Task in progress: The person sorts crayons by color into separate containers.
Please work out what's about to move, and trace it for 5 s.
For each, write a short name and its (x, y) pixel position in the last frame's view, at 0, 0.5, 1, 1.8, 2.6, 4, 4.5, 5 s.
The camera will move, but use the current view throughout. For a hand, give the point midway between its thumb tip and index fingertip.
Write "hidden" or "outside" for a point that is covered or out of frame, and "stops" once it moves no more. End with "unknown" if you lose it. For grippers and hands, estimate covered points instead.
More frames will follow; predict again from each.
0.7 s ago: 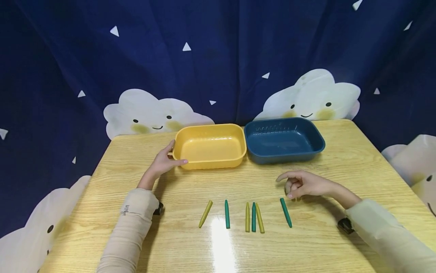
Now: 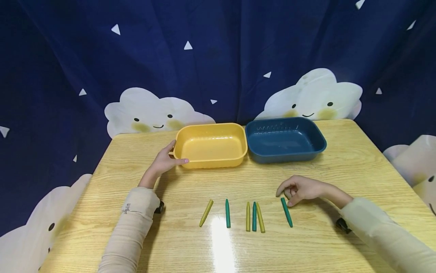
yellow crayon: (260, 217) (260, 217) (260, 217) (261, 217) (263, 214) (245, 146) (236, 131) (228, 125)
right hand: (284, 200) (284, 203) (284, 201) (262, 206) (269, 205) (251, 135) (239, 121) (228, 114)

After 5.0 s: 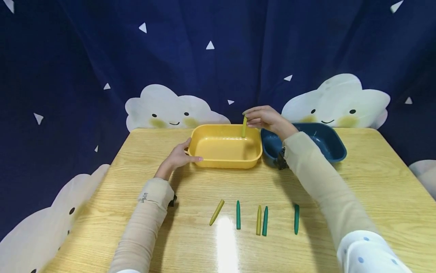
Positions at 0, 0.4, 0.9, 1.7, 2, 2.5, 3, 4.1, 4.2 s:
yellow crayon: (245, 127) (236, 124) (224, 123) (220, 143) (224, 145) stops
right hand: (246, 115) (237, 115) (225, 113) (224, 132) (227, 133) (227, 126) (232, 144) (223, 204) (224, 204)

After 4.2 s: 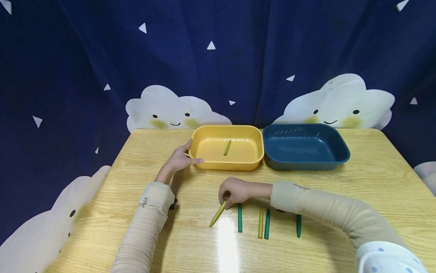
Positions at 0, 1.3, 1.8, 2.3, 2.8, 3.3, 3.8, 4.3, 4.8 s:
yellow crayon: (218, 214) (213, 125) (206, 106) (208, 116) (209, 131) (209, 143) stops
right hand: (225, 206) (225, 126) (217, 108) (218, 116) (220, 133) (220, 143) (218, 139) (219, 125) (224, 119)

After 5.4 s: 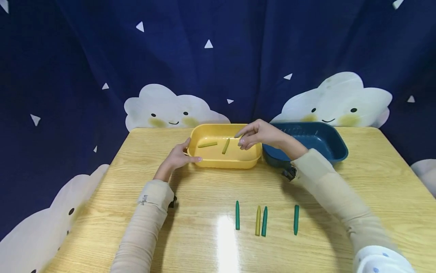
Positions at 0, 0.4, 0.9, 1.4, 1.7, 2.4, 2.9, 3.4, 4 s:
yellow crayon: (258, 221) (258, 221) (258, 221) (259, 220) (258, 219) (254, 214) (251, 187) (252, 168) (249, 147)
right hand: (240, 140) (252, 160) (258, 193) (261, 207) (263, 208) (259, 201) (257, 177) (262, 158) (259, 137)

